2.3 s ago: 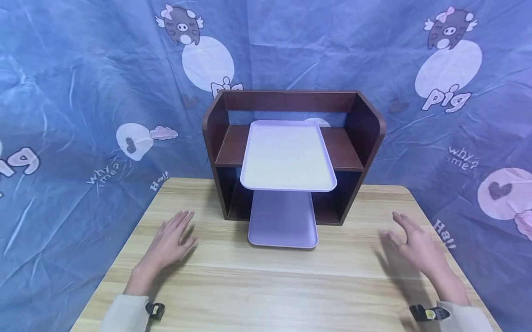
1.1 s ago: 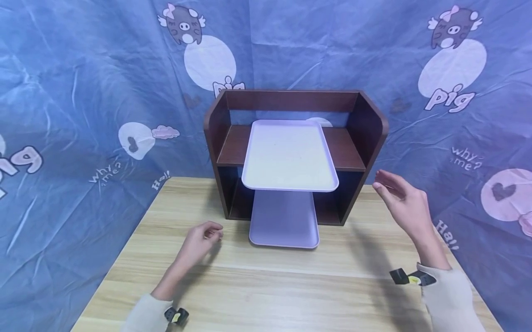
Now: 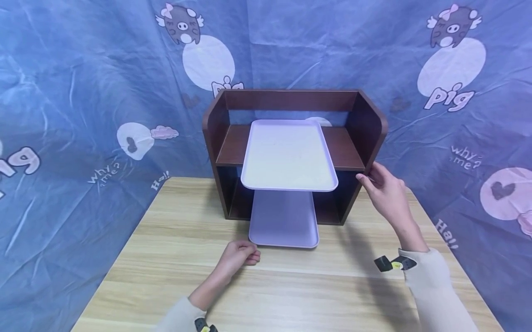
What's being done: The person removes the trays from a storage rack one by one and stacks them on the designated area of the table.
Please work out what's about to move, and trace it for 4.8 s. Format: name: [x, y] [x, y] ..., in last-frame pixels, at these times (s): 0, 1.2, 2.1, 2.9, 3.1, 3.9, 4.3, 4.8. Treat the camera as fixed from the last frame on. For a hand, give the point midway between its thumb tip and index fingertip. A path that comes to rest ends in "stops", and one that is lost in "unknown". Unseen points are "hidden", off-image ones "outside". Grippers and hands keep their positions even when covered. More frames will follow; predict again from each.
left hand: [260, 251] [271, 245] [269, 236] [265, 235] [264, 234] [255, 228] [251, 225] [247, 222]

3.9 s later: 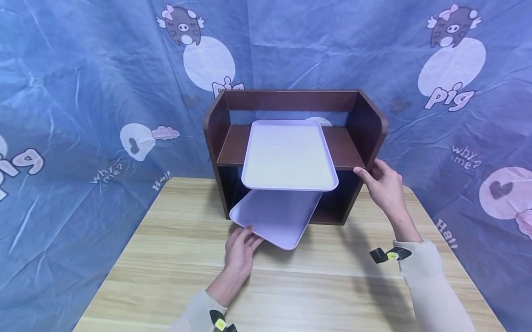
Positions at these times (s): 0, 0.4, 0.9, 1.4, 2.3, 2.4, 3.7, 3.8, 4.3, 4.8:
lavender plastic tray: [279, 212] [280, 212] [282, 213] [280, 213] [284, 216] [285, 217] [285, 230] [285, 231] [285, 242] [285, 252]
left hand: [256, 228] [252, 225] [248, 222] [241, 220] [238, 217] [238, 217] [236, 222] [236, 222] [238, 228] [240, 235]

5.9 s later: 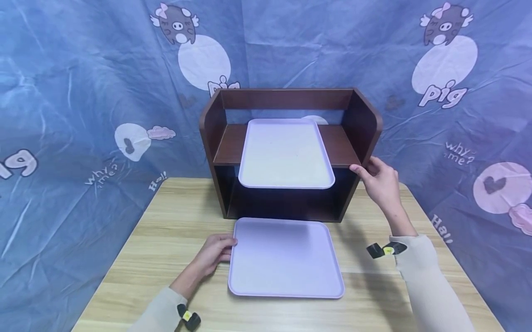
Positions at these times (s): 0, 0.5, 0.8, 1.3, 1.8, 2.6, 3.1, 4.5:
left hand: [241, 244] [241, 246] [241, 248] [239, 247] [238, 230] [269, 197] [278, 185] [279, 178]

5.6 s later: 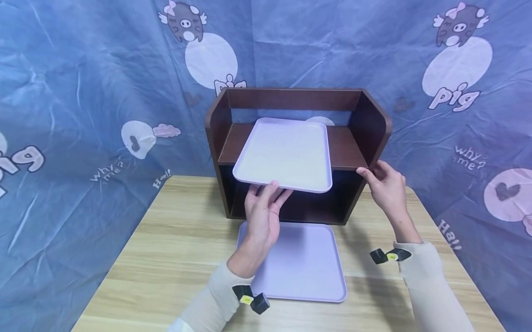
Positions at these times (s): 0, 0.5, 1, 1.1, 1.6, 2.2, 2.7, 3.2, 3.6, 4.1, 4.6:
lavender tray with pale center: [287, 154] [285, 153] [285, 153] [285, 153] [287, 155] [288, 158] [289, 162] [290, 164] [291, 167] [294, 174] [297, 184]
left hand: [278, 178] [274, 180] [268, 181] [267, 182] [262, 183] [252, 182] [245, 179] [238, 179] [233, 180] [232, 181] [230, 186]

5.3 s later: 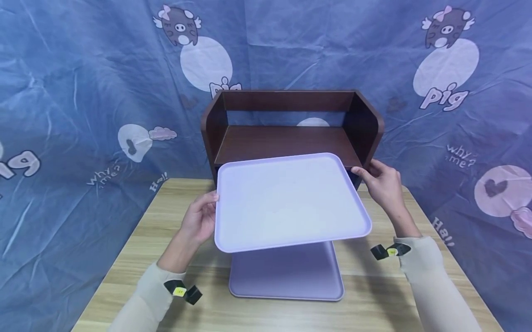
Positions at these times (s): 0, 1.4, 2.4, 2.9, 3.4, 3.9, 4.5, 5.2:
lavender tray with pale center: [288, 200] [287, 229] [285, 247] [284, 252] [285, 255] [286, 257] stops
left hand: [224, 196] [227, 222] [231, 238] [235, 243] [238, 245] [241, 248] [240, 249] [240, 253]

